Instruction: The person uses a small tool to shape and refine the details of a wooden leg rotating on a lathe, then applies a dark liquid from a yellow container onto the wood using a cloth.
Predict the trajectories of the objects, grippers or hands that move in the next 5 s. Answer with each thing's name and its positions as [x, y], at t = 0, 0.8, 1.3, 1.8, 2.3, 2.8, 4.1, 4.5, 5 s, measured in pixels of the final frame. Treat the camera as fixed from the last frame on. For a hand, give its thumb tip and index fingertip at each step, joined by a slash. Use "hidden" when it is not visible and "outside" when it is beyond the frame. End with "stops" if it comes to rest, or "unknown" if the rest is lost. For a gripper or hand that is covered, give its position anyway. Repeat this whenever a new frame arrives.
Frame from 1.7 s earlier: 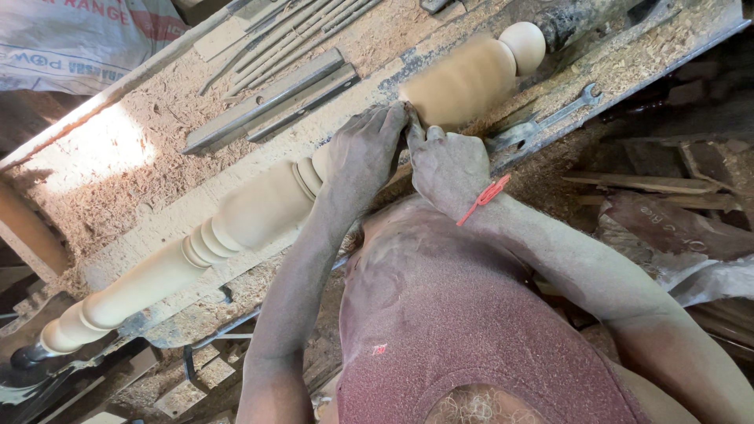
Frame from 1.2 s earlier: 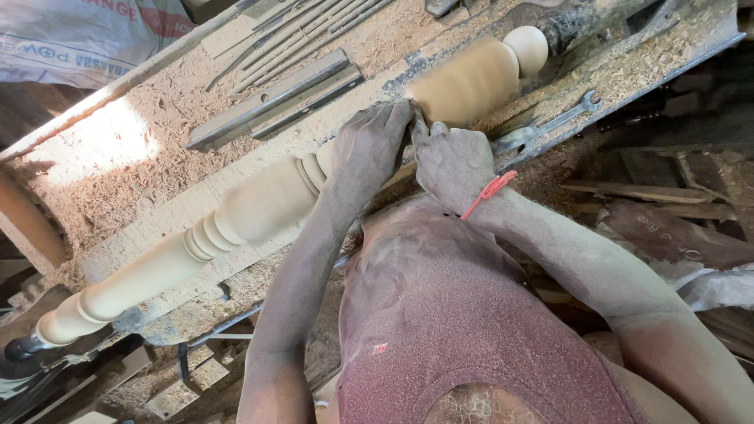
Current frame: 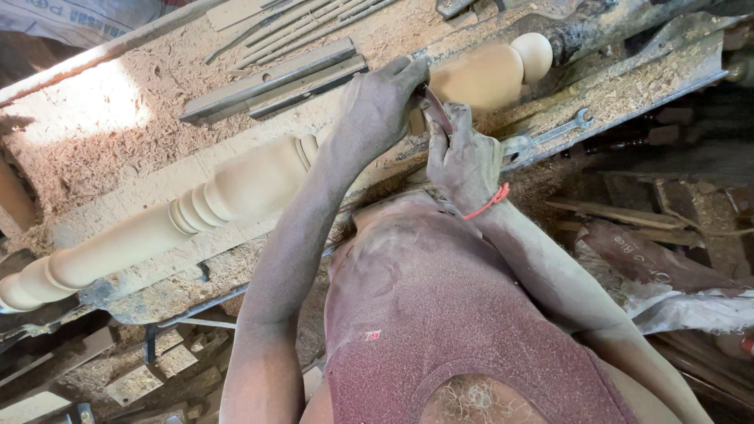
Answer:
folded green-backed sandpaper: [435, 108] [405, 94] [399, 94] [396, 94] [393, 92] [390, 93] stops
left hand: [422, 100]/[419, 82] [401, 96]/[407, 79] [401, 95]/[401, 82] [397, 95]/[397, 82] [399, 97]/[399, 80] [394, 97]/[391, 86] stops
right hand: [436, 127]/[447, 107] [410, 130]/[422, 107] [406, 131]/[415, 111] [406, 133]/[415, 109] [401, 137]/[412, 103] [398, 138]/[410, 102] [397, 152]/[404, 104] [401, 142]/[409, 106] [402, 148]/[409, 104]

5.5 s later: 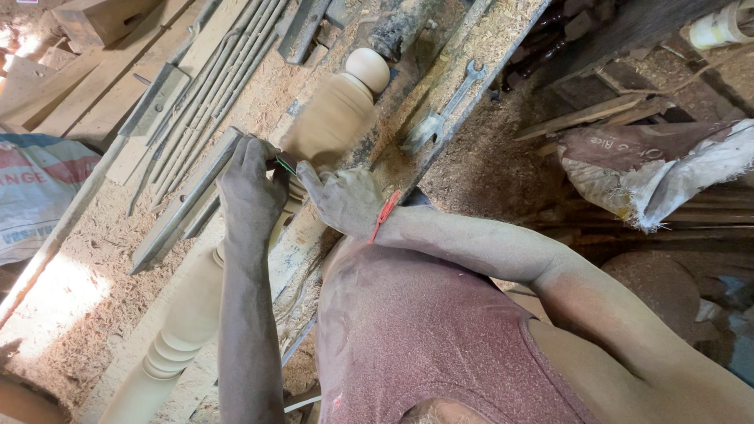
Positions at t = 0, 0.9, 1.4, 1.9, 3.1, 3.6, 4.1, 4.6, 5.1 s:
folded green-backed sandpaper: [285, 164] [282, 163] [279, 164] [274, 167] [272, 178] [279, 185] [322, 175] [318, 183] [322, 183]
left hand: [281, 162]/[274, 159] [279, 162]/[271, 158] [278, 162]/[270, 158] [275, 164]/[265, 159] [273, 163]/[258, 168] [279, 180]/[267, 172] [302, 169]/[300, 158] [308, 177]/[307, 173] [304, 178]/[314, 173]
right hand: [321, 194]/[306, 162] [316, 190]/[303, 161] [312, 190]/[301, 162] [308, 189]/[292, 159] [307, 203]/[288, 166] [308, 211]/[296, 175] [338, 186]/[333, 158] [343, 194]/[329, 166] [343, 196]/[329, 167]

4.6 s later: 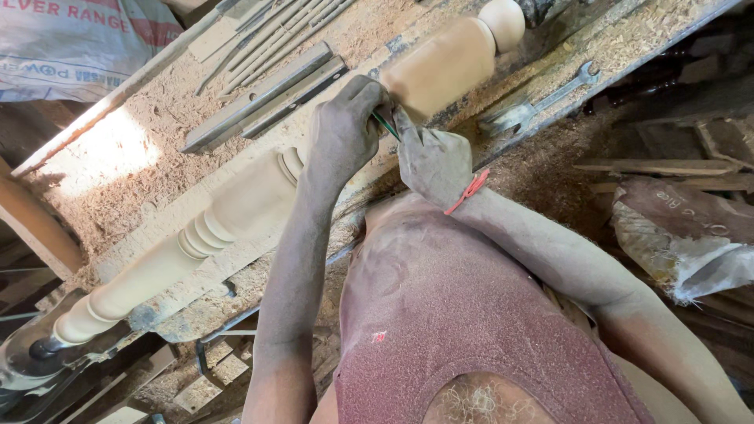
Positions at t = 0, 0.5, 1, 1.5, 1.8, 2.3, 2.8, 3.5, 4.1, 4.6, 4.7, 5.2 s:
folded green-backed sandpaper: [386, 122] [390, 124] [389, 120] [388, 115] [391, 110] [466, 152] [610, 151] outside outside outside outside outside
left hand: [382, 111]/[383, 106] [375, 112]/[388, 110] [375, 116]/[388, 102] [379, 110]/[389, 101] [385, 106]/[398, 95] [456, 136]/[478, 126] [596, 138]/[621, 129] outside outside outside outside outside
right hand: [404, 143]/[402, 109] [404, 146]/[401, 110] [401, 146]/[397, 115] [397, 146]/[400, 109] [401, 146]/[401, 107] [476, 176]/[474, 148] [618, 179]/[625, 149] outside outside outside outside outside

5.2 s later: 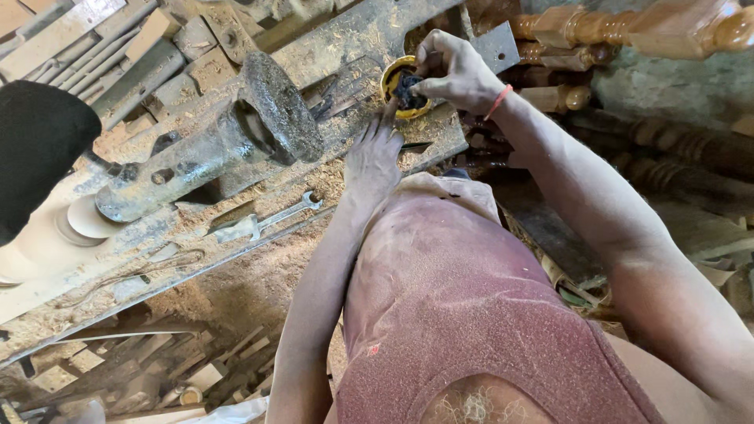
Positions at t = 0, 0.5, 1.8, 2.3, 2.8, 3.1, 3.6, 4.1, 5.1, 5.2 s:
folded green-backed sandpaper: [412, 146] [426, 148] [406, 146] [403, 138] [398, 135] [402, 134] [409, 132] [337, 175] [354, 185] [354, 187]
small yellow container: [406, 88] [406, 88] [406, 88] [406, 88] [406, 88] [406, 88] [406, 88] [406, 88] [447, 33] [448, 25]
dark stained cloth: [408, 90] [522, 89] [725, 127] [729, 109] outside outside [561, 52] [361, 78] hidden hidden
left hand: [391, 148]/[392, 145] [403, 150]/[418, 135] [399, 153]/[394, 149] [393, 148]/[388, 144] [390, 145]/[386, 126] [395, 144]/[390, 137] [400, 144]/[396, 135] [330, 184]/[326, 180] [335, 196]/[344, 161] [338, 196]/[347, 169]
right hand: [418, 89]/[422, 67] [553, 94]/[541, 75] outside outside unknown

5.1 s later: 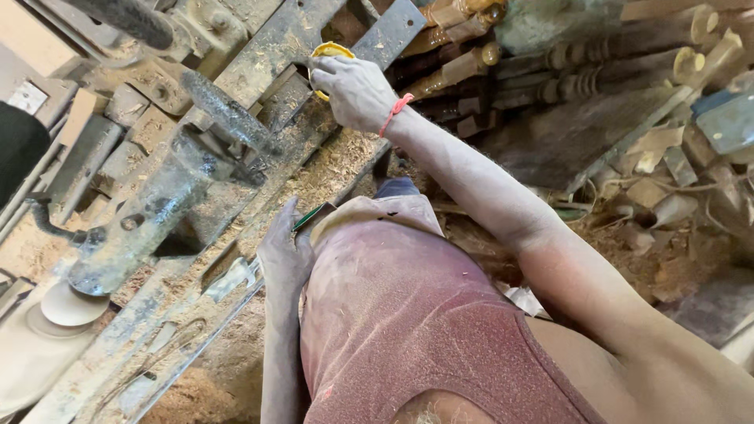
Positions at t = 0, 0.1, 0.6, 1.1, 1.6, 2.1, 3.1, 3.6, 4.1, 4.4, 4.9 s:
folded green-backed sandpaper: [313, 217] [314, 219] [312, 241] [265, 316] [158, 416] outside outside outside outside outside outside
small yellow container: [330, 67] [327, 60] [325, 37] stops
left hand: [302, 235]/[294, 201] [304, 234]/[300, 207] [303, 255]/[303, 244] [249, 334]/[254, 322] outside outside outside outside outside outside outside
right hand: [335, 93]/[316, 82] [340, 79]/[318, 70] [337, 166]/[331, 155] [282, 317]/[270, 303] [175, 415]/[175, 401] outside [11, 396]/outside [39, 385]/[19, 373] [18, 396]/outside [21, 397]/outside outside

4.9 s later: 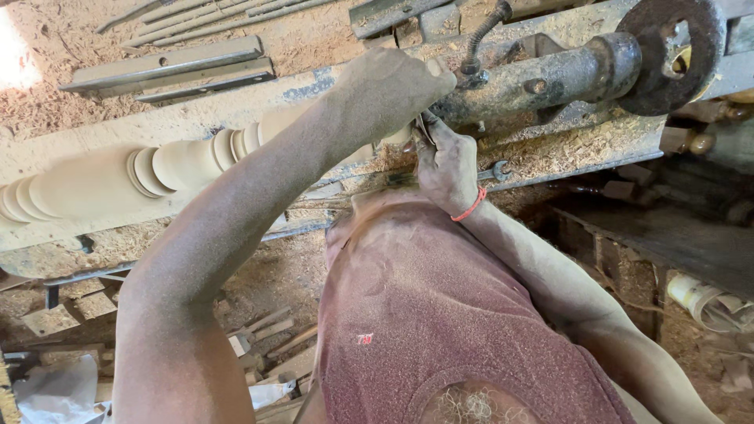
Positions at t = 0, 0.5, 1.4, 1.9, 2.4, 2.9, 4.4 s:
folded green-backed sandpaper: [425, 127] [427, 128] [427, 139] [425, 135] [423, 131] [383, 190] [216, 221]
left hand: [403, 110]/[432, 84] [411, 97]/[420, 91] [413, 102]/[407, 106] [411, 110]/[408, 108] [403, 100]/[399, 108] [356, 186]/[357, 170] [198, 208]/[202, 200]
right hand: [428, 139]/[415, 106] [424, 138]/[426, 117] [425, 136]/[423, 117] [423, 135]/[416, 119] [422, 133]/[419, 115] [377, 186]/[372, 170] [215, 235]/[213, 215]

